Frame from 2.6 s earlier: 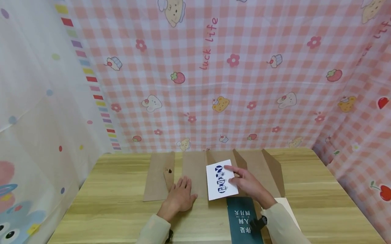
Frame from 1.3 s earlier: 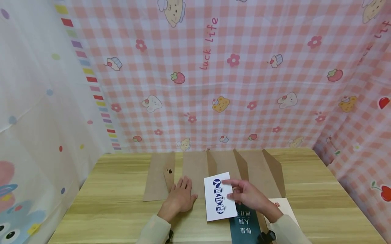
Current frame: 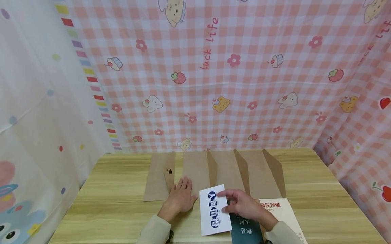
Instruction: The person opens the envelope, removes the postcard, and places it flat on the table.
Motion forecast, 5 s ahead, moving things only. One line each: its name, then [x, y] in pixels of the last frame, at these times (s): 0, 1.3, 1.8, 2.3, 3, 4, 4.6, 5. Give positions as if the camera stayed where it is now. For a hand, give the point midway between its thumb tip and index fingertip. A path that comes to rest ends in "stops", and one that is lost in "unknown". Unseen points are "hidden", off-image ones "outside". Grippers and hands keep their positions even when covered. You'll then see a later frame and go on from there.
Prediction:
white postcard with blue characters: [215, 209] [212, 220] [211, 221] stops
right hand: [216, 199] [215, 209] [214, 209] [214, 209] [214, 209] [213, 208] [211, 204] [208, 198]

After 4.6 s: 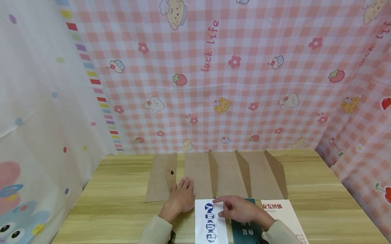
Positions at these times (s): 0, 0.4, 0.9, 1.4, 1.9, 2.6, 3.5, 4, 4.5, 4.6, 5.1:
left hand: [193, 184] [193, 182] [186, 177] [176, 175] [169, 174] [160, 173] [158, 179] [161, 182] unknown
right hand: [213, 205] [209, 198] [205, 193] [202, 186] [196, 181] [191, 174] [178, 175] [173, 179] stops

